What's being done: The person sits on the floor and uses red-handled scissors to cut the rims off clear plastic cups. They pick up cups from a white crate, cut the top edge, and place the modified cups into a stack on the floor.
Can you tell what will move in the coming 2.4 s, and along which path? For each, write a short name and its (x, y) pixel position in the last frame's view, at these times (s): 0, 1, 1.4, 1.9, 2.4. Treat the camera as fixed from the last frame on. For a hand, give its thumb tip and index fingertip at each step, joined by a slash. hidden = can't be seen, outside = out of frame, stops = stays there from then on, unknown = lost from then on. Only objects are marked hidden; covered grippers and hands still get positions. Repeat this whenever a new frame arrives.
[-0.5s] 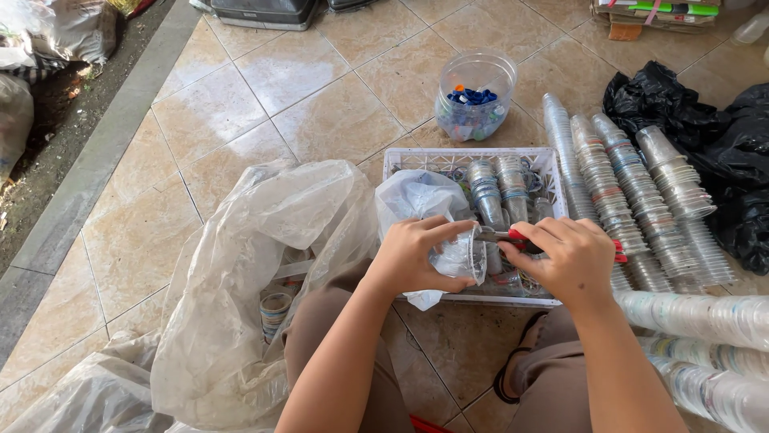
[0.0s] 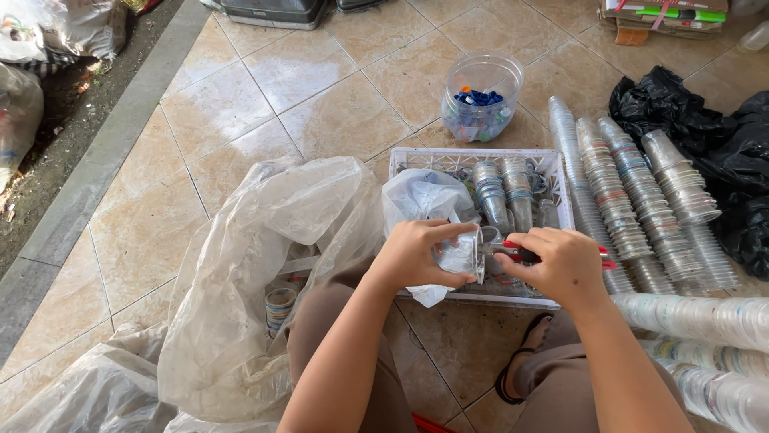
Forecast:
clear plastic cup: (458, 254) (459, 249) (451, 244) (435, 234) (445, 235)
red-handled cutting tool: (529, 254) (525, 261) (523, 266) (531, 240) (497, 241)
left hand: (469, 279)/(475, 227) (473, 274)/(478, 223) (465, 269)/(468, 218) (450, 258)/(448, 205) (461, 254)/(458, 205)
right hand: (498, 248)/(516, 246) (494, 261)/(507, 256) (497, 264)/(505, 263) (511, 240)/(504, 238) (467, 245)/(477, 247)

